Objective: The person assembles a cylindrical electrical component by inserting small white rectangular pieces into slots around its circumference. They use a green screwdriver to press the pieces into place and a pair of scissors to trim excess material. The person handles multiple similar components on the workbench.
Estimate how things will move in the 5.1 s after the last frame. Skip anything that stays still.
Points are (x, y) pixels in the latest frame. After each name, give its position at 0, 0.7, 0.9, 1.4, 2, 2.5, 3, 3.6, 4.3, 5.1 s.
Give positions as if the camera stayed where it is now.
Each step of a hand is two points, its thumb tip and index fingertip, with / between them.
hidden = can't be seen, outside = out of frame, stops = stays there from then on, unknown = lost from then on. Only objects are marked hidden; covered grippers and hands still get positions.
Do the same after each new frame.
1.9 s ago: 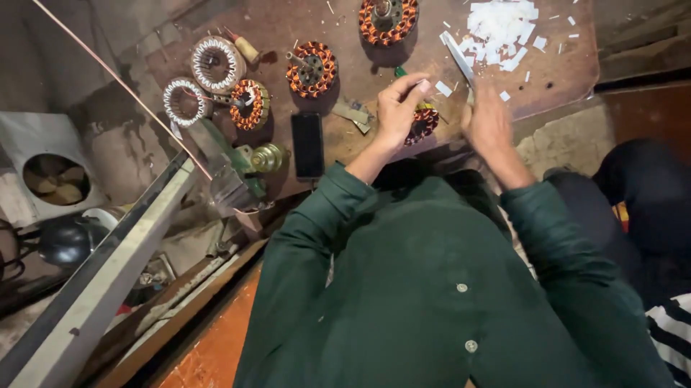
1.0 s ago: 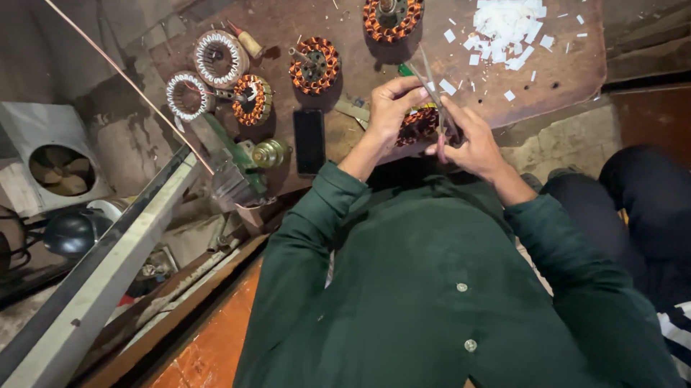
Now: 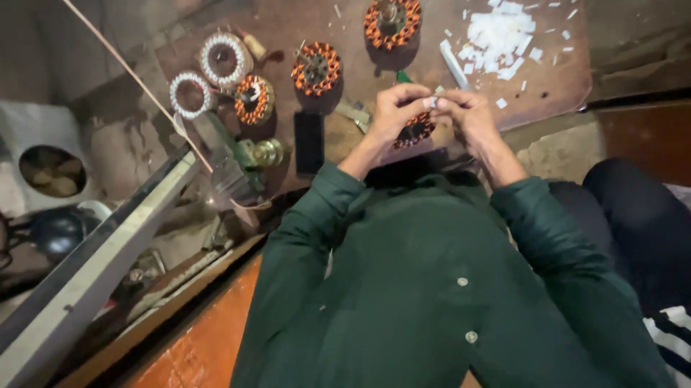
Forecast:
copper-wound stator with yellow rim: (413, 128) (413, 128) (413, 128) (409, 124) (413, 121) (416, 122) (408, 119) (398, 123) (407, 120) (405, 123)
small white paper piece: (433, 102) (430, 99) (425, 107) (418, 115) (416, 115) (418, 115) hidden hidden hidden hidden
left hand: (428, 101)/(429, 93) (426, 102)/(418, 74) (427, 107)/(412, 80) (410, 126)/(406, 107) (413, 120)/(411, 110) (415, 120)/(415, 109) (415, 118)/(417, 109) (397, 118)/(402, 102) (412, 121)/(414, 102) (412, 117)/(413, 108)
right hand: (439, 102)/(434, 98) (435, 103)/(433, 92) (435, 112)/(430, 98) (426, 121)/(424, 116) (425, 120)/(421, 114) (429, 121)/(424, 115) (421, 120)/(419, 107) (413, 124)/(406, 111) (426, 133)/(412, 115) (425, 120)/(421, 109)

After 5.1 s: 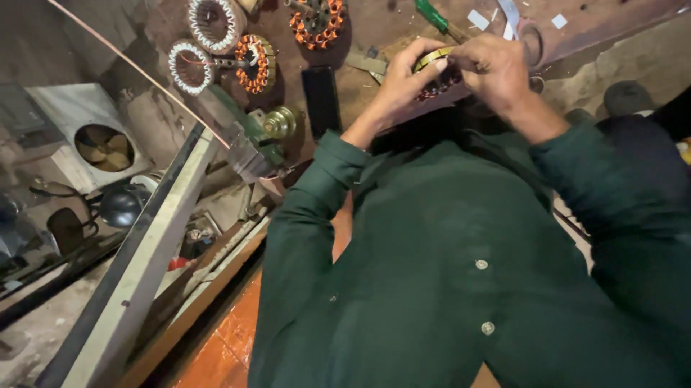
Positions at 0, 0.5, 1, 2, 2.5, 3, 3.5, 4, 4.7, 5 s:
green screwdriver: (441, 24) (441, 24) (441, 24) (449, 20) (609, 22) (639, 172) (598, 123) (554, 172) (440, 43) (442, 40)
copper-wound stator with yellow rim: (437, 69) (443, 102) (446, 91) (434, 71) (432, 89) (454, 101) (448, 103) (449, 115) (436, 75) (439, 74)
left hand: (445, 63)/(446, 48) (442, 114)/(436, 93) (442, 105)/(441, 81) (438, 71)/(415, 44) (453, 117)/(405, 92) (486, 133)/(442, 120) (478, 130)/(449, 112) (475, 140)/(451, 112) (445, 75)/(436, 52) (438, 71)/(433, 59)
right hand: (463, 64)/(456, 51) (452, 112)/(459, 87) (453, 99)/(461, 74) (471, 41)/(475, 35) (537, 57)/(552, 57) (535, 129)/(583, 133) (508, 115)/(526, 113) (493, 125)/(520, 122) (455, 70)/(452, 53) (451, 66)/(452, 50)

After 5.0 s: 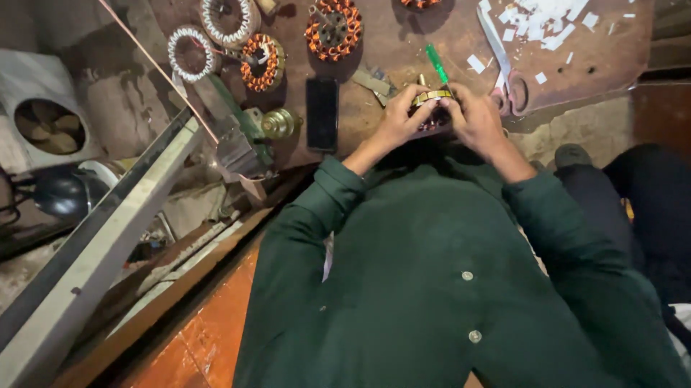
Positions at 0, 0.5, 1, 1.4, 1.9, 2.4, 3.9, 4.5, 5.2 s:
green screwdriver: (443, 75) (475, 55) (446, 44) stops
copper-wound stator with yellow rim: (433, 107) (431, 110) (438, 135) (446, 122) (436, 105) (416, 94) (407, 65) (450, 79) (451, 77)
left hand: (433, 104)/(429, 92) (431, 109)/(428, 91) (442, 145)/(433, 120) (415, 129)/(432, 95) (404, 73)/(448, 74) (394, 78)/(413, 57) (372, 79)/(428, 47) (463, 135)/(441, 42) (402, 50)/(460, 36)
right hand: (444, 101)/(446, 87) (470, 64)/(472, 64) (432, 92)/(429, 96) (475, 83)/(464, 84) (443, 132)/(453, 92) (415, 117)/(431, 74) (396, 126)/(445, 56) (421, 121)/(467, 46) (441, 123)/(476, 65)

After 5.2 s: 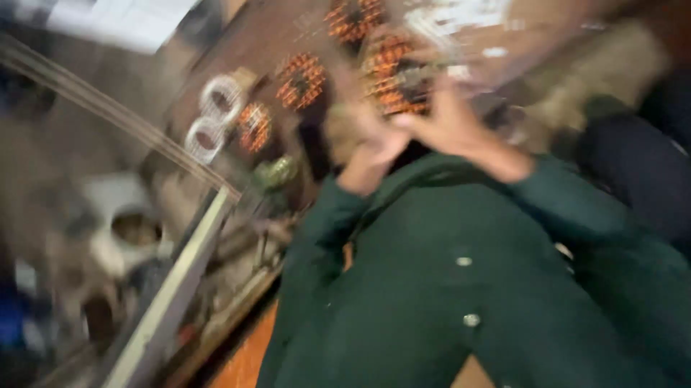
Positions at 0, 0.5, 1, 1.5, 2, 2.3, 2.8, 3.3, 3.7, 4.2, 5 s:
green screwdriver: (395, 53) (395, 53) (395, 53) (395, 53) (395, 53) (395, 53) (395, 53) (395, 53) (395, 53) (397, 51) (423, 35)
copper-wound stator with yellow rim: (397, 78) (397, 78) (398, 64) (388, 70) (370, 67) (369, 72) outside outside stops
copper-wound stator with metal rim: (355, 15) (355, 15) (355, 15) (355, 15) (355, 15) (355, 15) (355, 15) (355, 15) (363, 14) (396, 103) (406, 91)
left hand: (343, 73)/(388, 43) (330, 102)/(328, 33) (330, 53)/(368, 40) (332, 62)/(365, 50) (323, 73)/(327, 41) (330, 81)/(325, 47) (377, 136)/(359, 110) (370, 60)/(336, 50) outside (377, 56)/(391, 79) (407, 89)/(397, 75)
right hand: (395, 119)/(412, 60) (397, 98)/(393, 31) (391, 117)/(413, 58) (380, 108)/(386, 86) (373, 105)/(376, 92) (372, 83)/(385, 79) outside unknown

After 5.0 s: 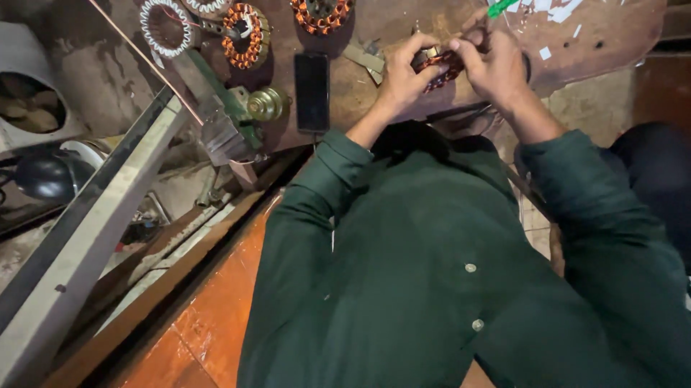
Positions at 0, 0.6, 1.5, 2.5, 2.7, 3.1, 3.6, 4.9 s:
green screwdriver: (491, 13) (521, 11) (484, 45) (423, 24) stops
copper-wound stator with metal rim: (437, 67) (438, 65) (433, 68) (432, 67) (434, 67) (436, 83) (436, 83) (431, 64)
small white paper piece: hidden hidden hidden hidden hidden (443, 50) (440, 51) (459, 50)
left hand: (441, 66)/(436, 45) (444, 67)/(447, 39) (441, 66)/(445, 41) (433, 65)/(434, 39) (430, 63)/(429, 35) (431, 53)/(436, 44) (436, 57)/(436, 56) (429, 68)/(426, 42)
right hand: (458, 42)/(470, 29) (479, 38)/(485, 29) (458, 51)/(460, 47) outside outside (456, 55)/(461, 28) (450, 50)/(441, 44) (467, 55)/(466, 46)

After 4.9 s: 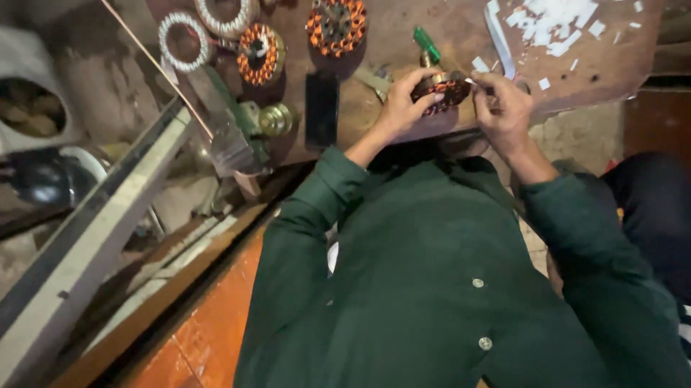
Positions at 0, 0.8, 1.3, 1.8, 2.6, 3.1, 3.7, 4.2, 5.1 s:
copper-wound stator with metal rim: (442, 92) (437, 92) (439, 89) (440, 90) (443, 88) (442, 86) (441, 88) (443, 90) (446, 122)
small white paper piece: (470, 81) (446, 88) (450, 89) (452, 87) (452, 81) hidden hidden hidden hidden
left hand: (439, 95)/(437, 71) (437, 96)/(446, 71) (438, 96)/(446, 70) (439, 96)/(445, 71) (445, 88)/(447, 69) (448, 86)/(450, 66) (443, 90)/(450, 69) (444, 92)/(450, 70) (442, 135)/(437, 113)
right hand: (476, 86)/(477, 77) (462, 92)/(456, 85) (461, 89)/(459, 85) (465, 94)/(460, 89) (469, 90)/(461, 83) (469, 88)/(458, 77) (465, 96)/(454, 83) (463, 97)/(458, 81) (452, 133)/(460, 113)

